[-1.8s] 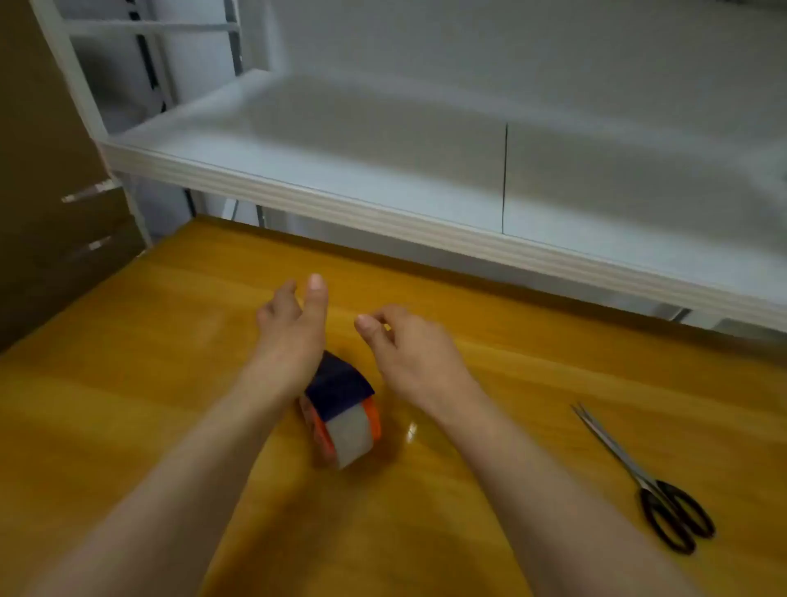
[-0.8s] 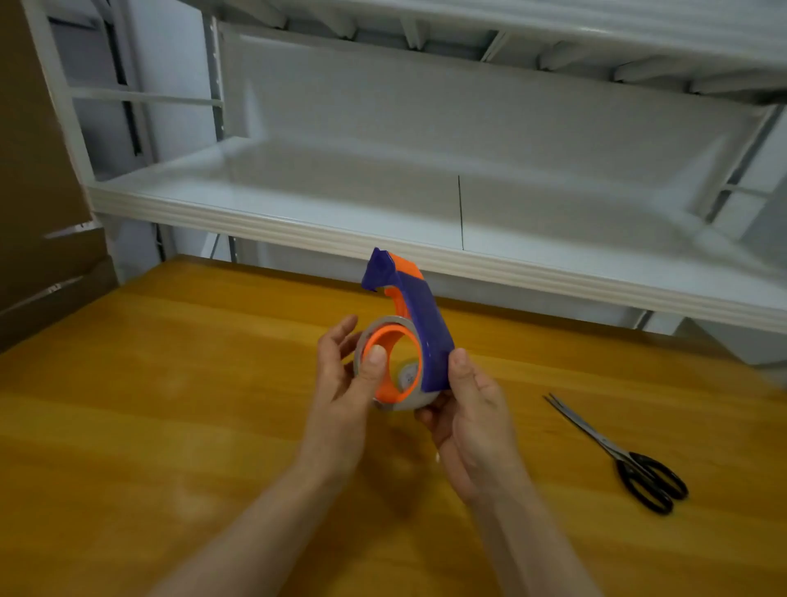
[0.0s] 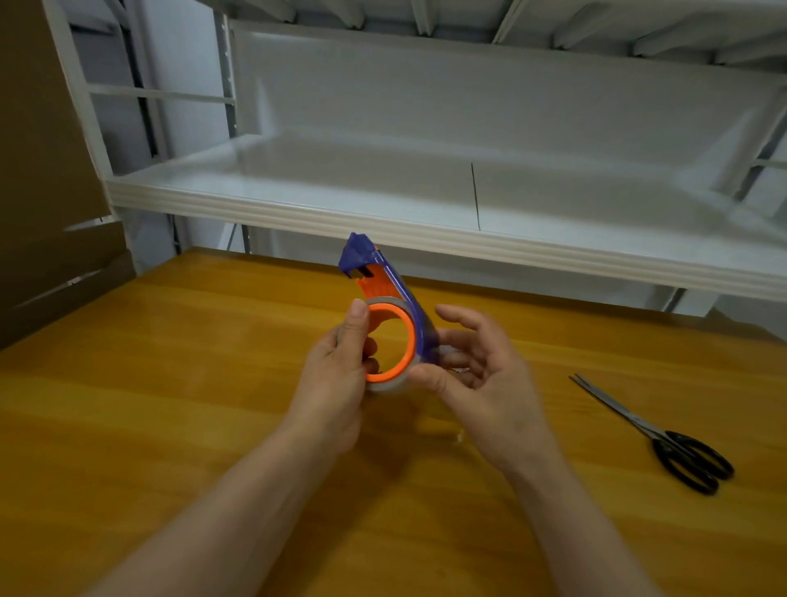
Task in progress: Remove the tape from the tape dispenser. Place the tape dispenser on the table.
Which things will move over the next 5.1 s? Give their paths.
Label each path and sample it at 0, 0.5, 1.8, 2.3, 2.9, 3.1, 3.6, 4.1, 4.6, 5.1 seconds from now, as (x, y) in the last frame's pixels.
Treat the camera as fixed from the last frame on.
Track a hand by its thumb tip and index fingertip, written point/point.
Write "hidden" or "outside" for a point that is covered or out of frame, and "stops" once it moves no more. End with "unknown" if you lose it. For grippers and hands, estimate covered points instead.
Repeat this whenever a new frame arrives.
orange and blue tape dispenser: (391, 313) (407, 312) (417, 304) (418, 294) (441, 300) (431, 302) (424, 306) (418, 306) (364, 330) (344, 357)
thin whitish tape roll: (382, 345) (408, 357) (407, 357) (407, 353) (343, 346) (321, 351) (292, 332) (291, 302) stops
left hand: (362, 299)/(387, 326) (380, 311)/(404, 339) (388, 328)/(386, 323) (385, 329)/(387, 322) (323, 331)/(324, 333) (292, 343)/(295, 337) (267, 321)/(252, 316) (370, 309)/(366, 321) (350, 331)/(350, 338) (326, 348)/(325, 362)
right hand: (410, 374)/(434, 305) (494, 318)/(493, 324) (492, 324)/(439, 320) (486, 325)/(439, 314) (520, 316)/(496, 296) (506, 316)/(484, 301) (496, 319)/(485, 304) (495, 318)/(468, 308) (433, 340)/(425, 335) (401, 376)/(399, 368)

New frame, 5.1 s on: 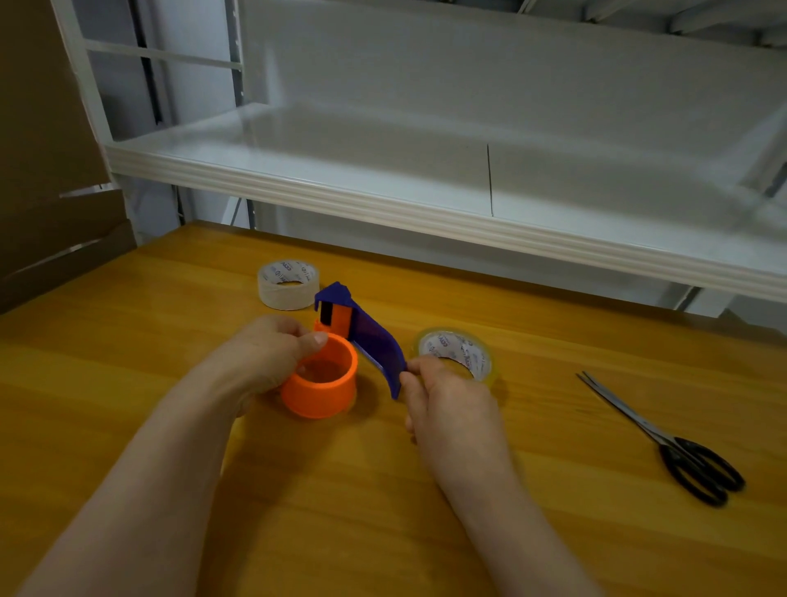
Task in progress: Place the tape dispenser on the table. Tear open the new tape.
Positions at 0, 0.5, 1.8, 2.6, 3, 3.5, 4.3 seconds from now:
yellowish tape roll: (456, 361) (453, 371) (460, 317) (427, 338) (442, 332) (428, 344) (427, 345)
left hand: (325, 333)/(323, 348) (305, 294)/(309, 286) (450, 357)/(444, 332) (419, 327)/(430, 321) (450, 368)/(452, 333) (420, 321)/(426, 326) (422, 328)/(431, 327)
right hand: (402, 367)/(400, 358) (489, 354)/(478, 335) (469, 341)/(462, 319) (439, 346)/(421, 317) (462, 336)/(439, 319) (438, 343)/(421, 313) (438, 347)/(419, 316)

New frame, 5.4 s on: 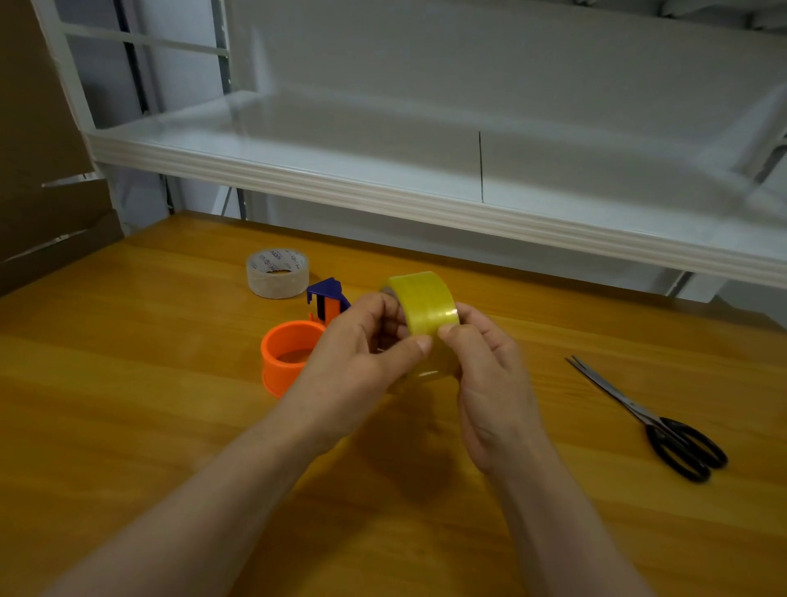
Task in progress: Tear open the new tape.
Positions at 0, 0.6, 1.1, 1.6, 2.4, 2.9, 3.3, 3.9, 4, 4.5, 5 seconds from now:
yellowish tape roll: (421, 324) (416, 334) (412, 329) (426, 321) (417, 337) (404, 340) (439, 328) (399, 331) (408, 325) (423, 307) (426, 322)
left hand: (428, 341)/(426, 327) (405, 313)/(419, 319) (399, 309)/(413, 311) (440, 364)/(436, 320) (417, 334)/(419, 322) (397, 301)/(411, 317) (437, 345)/(439, 304) (388, 296)/(400, 305) (402, 303)/(407, 306) (426, 348)/(422, 322) (452, 365)/(443, 343)
right hand: (439, 326)/(411, 308) (430, 326)/(407, 307) (429, 329)/(417, 335) (445, 320)/(432, 341) (426, 330)/(410, 333) (418, 329)/(401, 327) (454, 308)/(436, 314) (411, 327)/(398, 314) (418, 324)/(406, 312) (433, 318)/(424, 317) (453, 317)/(438, 324)

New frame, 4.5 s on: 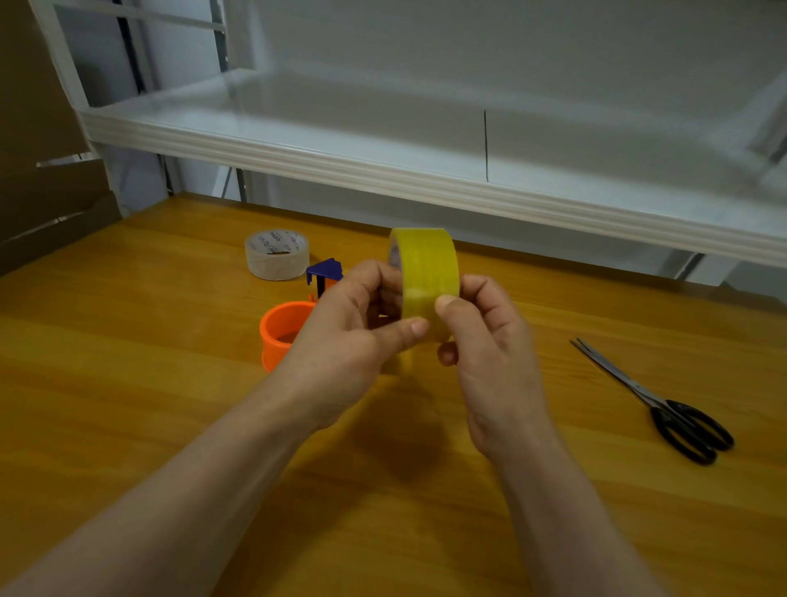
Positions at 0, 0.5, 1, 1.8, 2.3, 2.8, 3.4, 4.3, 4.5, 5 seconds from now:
yellowish tape roll: (424, 284) (428, 300) (423, 302) (416, 298) (413, 320) (422, 303) (409, 296) (414, 291) (405, 291) (414, 299)
left hand: (428, 327)/(424, 300) (454, 343)/(446, 322) (441, 329)/(446, 292) (414, 317)/(426, 283) (408, 280)/(411, 302) (428, 282)/(422, 297) (416, 296)/(416, 285) (410, 297)/(417, 283) (395, 283)/(408, 277) (398, 280)/(412, 285)
right hand: (436, 295)/(426, 294) (456, 295)/(440, 301) (439, 302)/(424, 311) (433, 308)/(410, 302) (426, 287)/(413, 324) (442, 295)/(427, 307) (427, 292)/(411, 277) (424, 311)/(411, 287) (420, 316)/(407, 276) (431, 304)/(409, 308)

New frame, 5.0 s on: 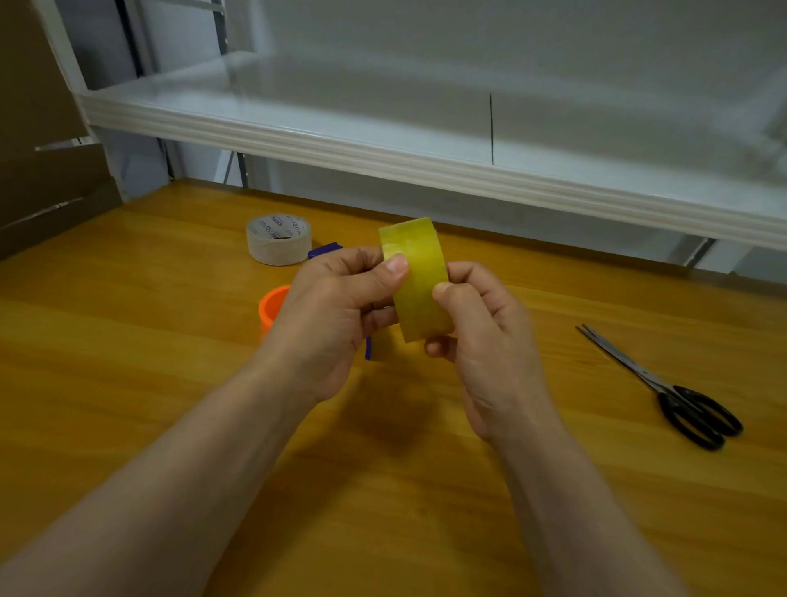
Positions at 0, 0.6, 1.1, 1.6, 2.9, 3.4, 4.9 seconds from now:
yellowish tape roll: (417, 279) (430, 279) (428, 278) (428, 279) (416, 291) (416, 300) (424, 306)
left hand: (400, 260)/(415, 265) (430, 291)/(428, 280) (429, 293)/(425, 280) (431, 293)/(426, 285) (423, 278)/(417, 259) (411, 271)/(410, 264) (445, 320)/(434, 252)
right hand: (435, 284)/(412, 288) (452, 277)/(427, 270) (452, 285)/(428, 274) (462, 284)/(430, 272) (424, 295)/(405, 274) (419, 307)/(398, 284) (448, 312)/(425, 315)

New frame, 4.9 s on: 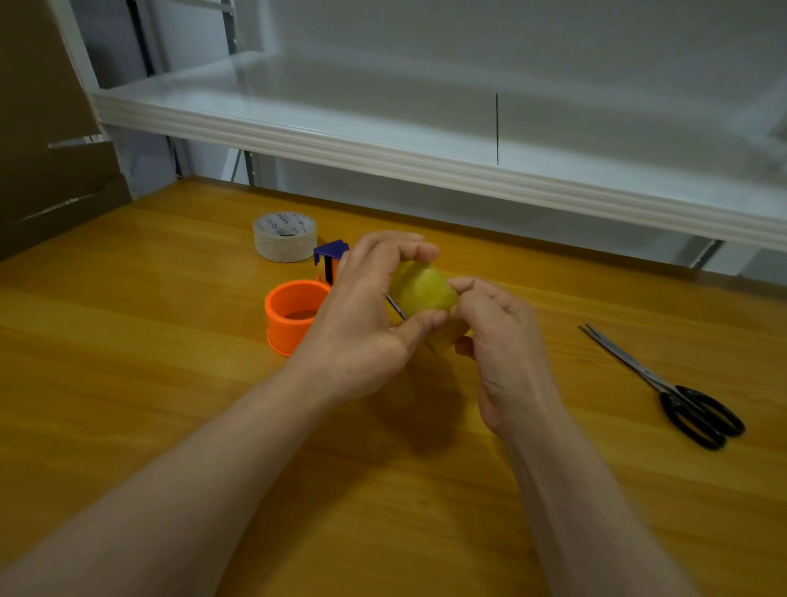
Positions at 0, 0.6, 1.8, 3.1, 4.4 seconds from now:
yellowish tape roll: (427, 302) (417, 290) (433, 299) (430, 302) (444, 311)
left hand: (447, 316)/(437, 249) (420, 280)/(418, 265) (386, 295)/(399, 279) (434, 306)/(425, 269) (438, 284)/(409, 227)
right hand: (451, 308)/(428, 311) (418, 306)/(406, 266) (421, 305)/(424, 265) (441, 285)/(442, 285) (448, 276)/(448, 284)

